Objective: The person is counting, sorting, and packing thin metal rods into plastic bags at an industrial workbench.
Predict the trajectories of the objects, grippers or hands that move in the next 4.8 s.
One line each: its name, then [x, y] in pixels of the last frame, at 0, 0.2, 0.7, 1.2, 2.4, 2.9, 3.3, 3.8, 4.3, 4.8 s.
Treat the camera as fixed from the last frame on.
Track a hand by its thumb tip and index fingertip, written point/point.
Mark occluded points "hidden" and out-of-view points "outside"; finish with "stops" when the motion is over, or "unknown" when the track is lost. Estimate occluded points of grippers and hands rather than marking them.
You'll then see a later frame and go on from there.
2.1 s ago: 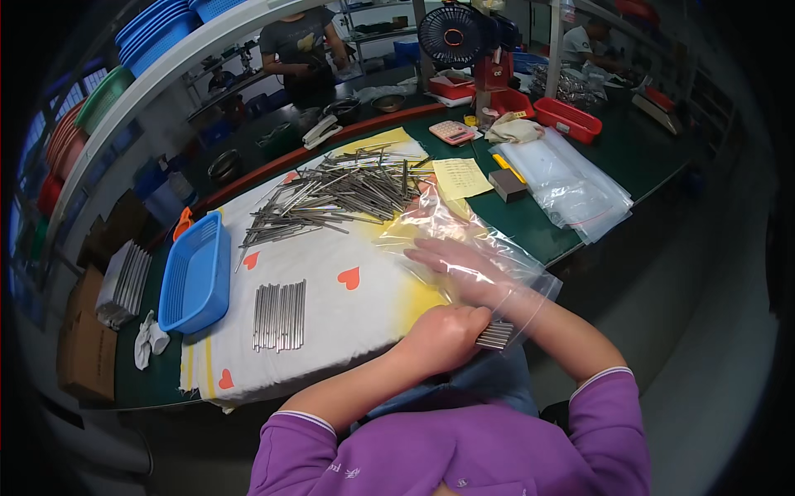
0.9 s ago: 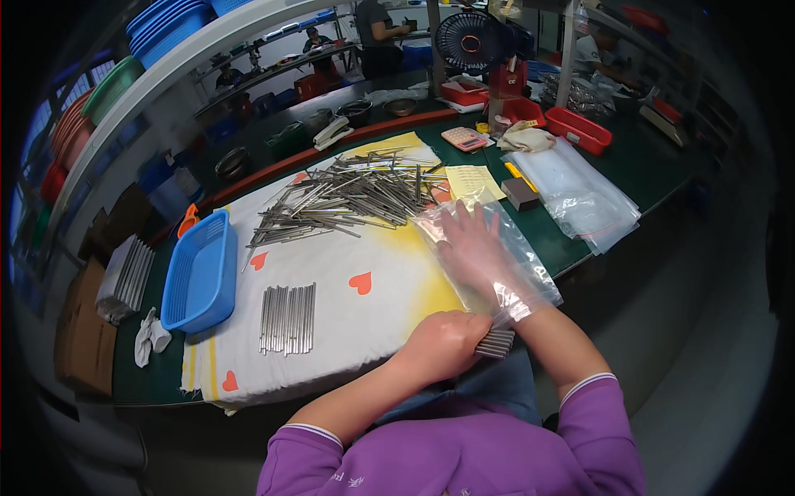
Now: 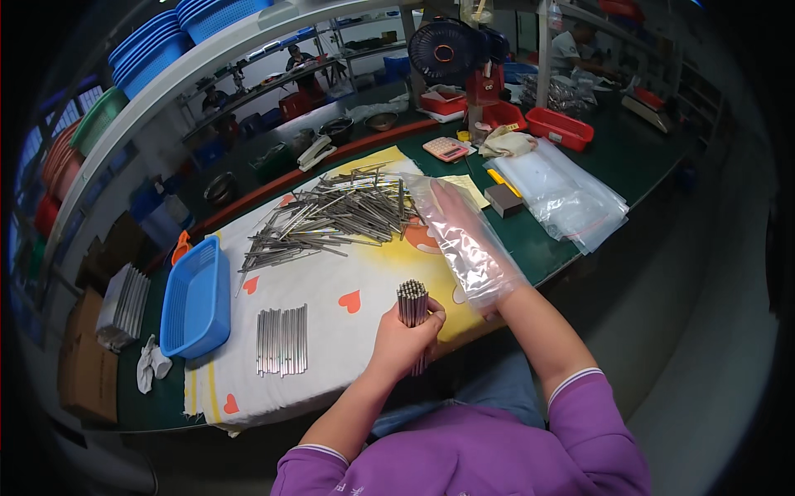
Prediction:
clear plastic zip bag: [462, 242] [450, 241] [441, 240] [446, 223] [376, 216] stops
bundle of thin metal rods: [414, 320] [403, 323] [350, 274] stops
left hand: [441, 314]/[436, 315] [420, 295]/[423, 295] [370, 263]/[370, 264] [372, 264]/[373, 264] [371, 267]/[377, 260] [359, 273]/[361, 266] stops
right hand: [418, 240]/[421, 194] [408, 222]/[413, 200] [432, 269]/[411, 247] [452, 262]/[439, 229] [359, 262]/[360, 250] [354, 268]/[365, 258] [355, 266]/[355, 248] stops

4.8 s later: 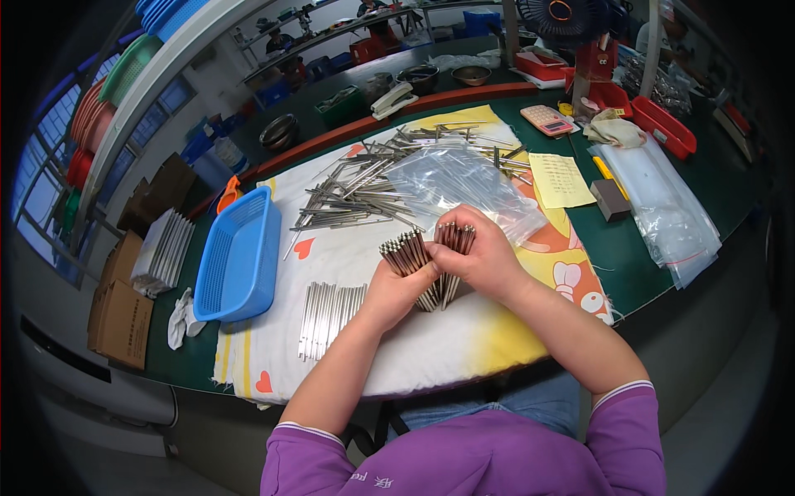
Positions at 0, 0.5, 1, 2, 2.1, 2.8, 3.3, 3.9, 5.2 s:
right hand: [430, 250]/[437, 230] [430, 257]/[428, 237] [432, 254]/[440, 238] [430, 251]/[434, 235] [430, 253]/[431, 235] [413, 245]/[422, 229] [418, 253]/[419, 236] [422, 253]/[429, 240] [418, 257]/[423, 245]

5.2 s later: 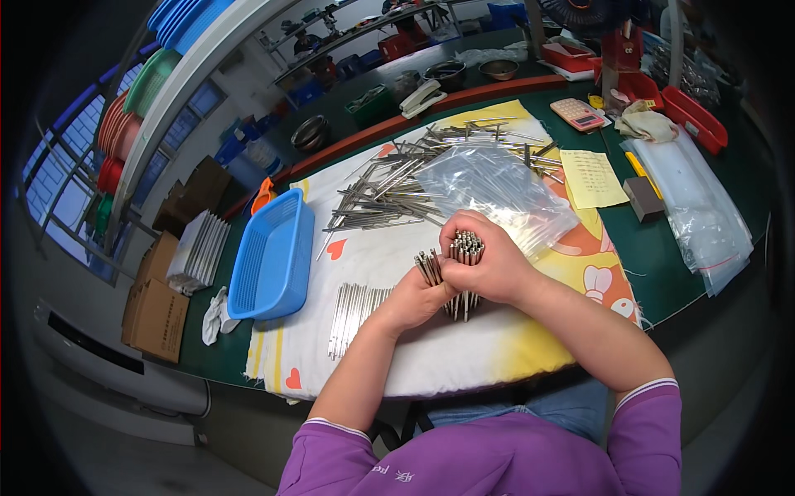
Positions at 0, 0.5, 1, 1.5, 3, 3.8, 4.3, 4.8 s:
clear plastic zip bag: [496, 196] [496, 196] [496, 196] [496, 196] [492, 198] [541, 221] [489, 240] [512, 251]
bundle of thin metal rods: [460, 272] [461, 270] [467, 270] [469, 259] [572, 239] [565, 251] [544, 262] [561, 238]
left hand: [460, 278]/[466, 266] [462, 277]/[469, 266] [464, 280]/[469, 269] [476, 286]/[478, 268] [516, 262]/[475, 211] [514, 268]/[505, 249] [508, 293]/[505, 272] [535, 300]/[537, 282]
right hand: [445, 260]/[450, 248] [445, 266]/[446, 243] [443, 265]/[447, 251] [444, 266]/[442, 243] [550, 250]/[557, 248] [515, 291]/[534, 266] [548, 286]/[545, 279] [544, 268]/[539, 256]

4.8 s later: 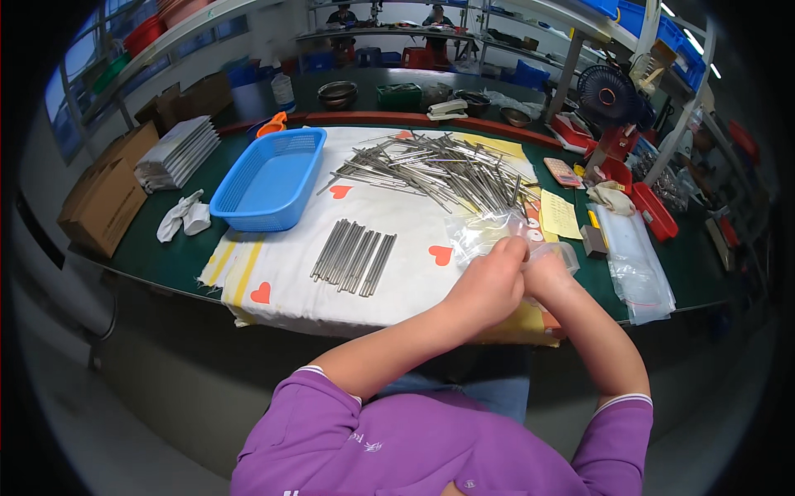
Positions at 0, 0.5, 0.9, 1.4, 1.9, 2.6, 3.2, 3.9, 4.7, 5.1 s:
clear plastic zip bag: [494, 239] [503, 246] [485, 171] [496, 174] [573, 175] [580, 170] stops
bundle of thin metal rods: [519, 254] [497, 240] [470, 223] [480, 232] [561, 216] stops
bundle of thin metal rods: [354, 258] [354, 258] [354, 258] [354, 258] [354, 258] [349, 261] [381, 268] [328, 270] [360, 265] [372, 281]
left hand: [514, 269]/[518, 257] [481, 221]/[489, 209] [454, 103]/[455, 91] [466, 99]/[463, 93] [378, 191]/[376, 183] [342, 287]/[319, 256] [304, 286]/[296, 253] [282, 285]/[270, 255] [322, 293]/[313, 275] [367, 296]/[349, 266]
right hand: [508, 264]/[505, 257] [501, 239]/[488, 239] [532, 155]/[533, 150] [551, 136]/[552, 135] [611, 152]/[608, 147] [360, 266]/[344, 238] [431, 317]/[406, 274] [304, 256]/[291, 230] [429, 273]/[372, 249] [406, 283]/[353, 259]

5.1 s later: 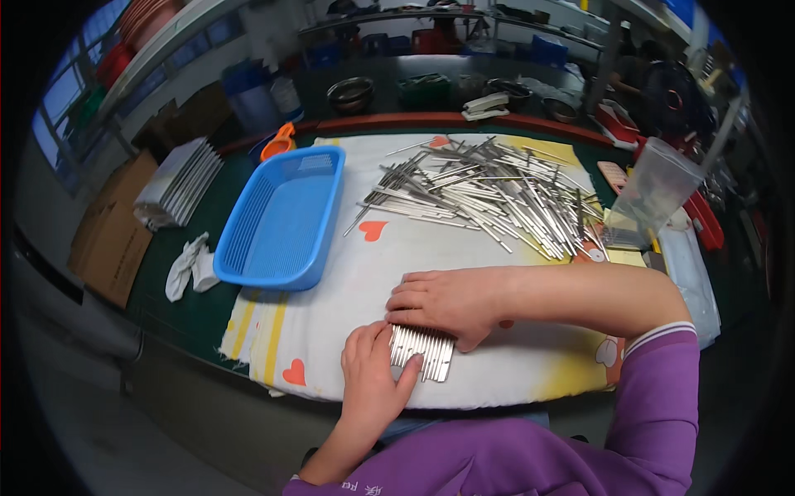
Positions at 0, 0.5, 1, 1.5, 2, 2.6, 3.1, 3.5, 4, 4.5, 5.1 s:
bundle of thin metal rods: [421, 347] [409, 338] [428, 319] [502, 290] [501, 286] [509, 289] [521, 309] [523, 314] [507, 285] [510, 282] [501, 294]
left hand: [415, 361]/[391, 329] [405, 352]/[386, 330] [412, 332]/[400, 301] [511, 290]/[485, 229] [510, 292]/[509, 274] [520, 279]/[516, 261] [539, 322]/[536, 307] [543, 327]/[533, 312] [526, 294]/[518, 279] [530, 307]/[516, 246] [500, 321]/[502, 305]
right hand: [458, 339]/[395, 318] [420, 335]/[401, 316] [423, 324]/[421, 303] [459, 313]/[446, 294] [463, 317]/[459, 298] [480, 323]/[477, 295] [491, 339]/[481, 304] [493, 344]/[480, 312] [480, 327]/[470, 302] [472, 312]/[470, 298] [476, 316]/[473, 285]

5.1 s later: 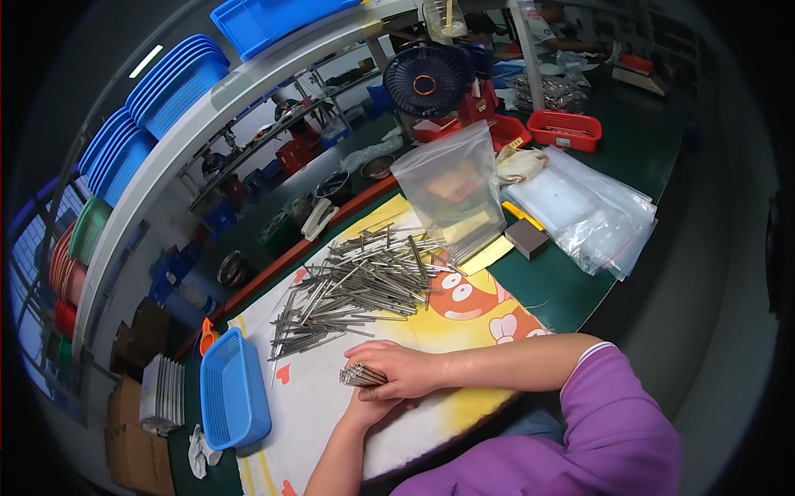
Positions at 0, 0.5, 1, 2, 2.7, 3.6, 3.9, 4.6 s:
bundle of thin metal rods: [366, 377] [386, 388] [386, 359] [390, 367] [397, 387] [369, 368] [366, 362] [544, 439]
left hand: [408, 384]/[403, 371] [395, 373]/[402, 386] [286, 371]/[319, 347] [390, 374]/[391, 349] [411, 388]/[398, 362] [388, 367]/[383, 366] [380, 354]/[379, 363] [567, 450]/[567, 447]
right hand: [362, 400]/[353, 378] [388, 369]/[368, 372] [365, 375]/[376, 380] [387, 393]/[377, 380] [394, 402]/[381, 393] [391, 395]/[375, 378] [382, 394]/[371, 374] [542, 454]/[538, 437]

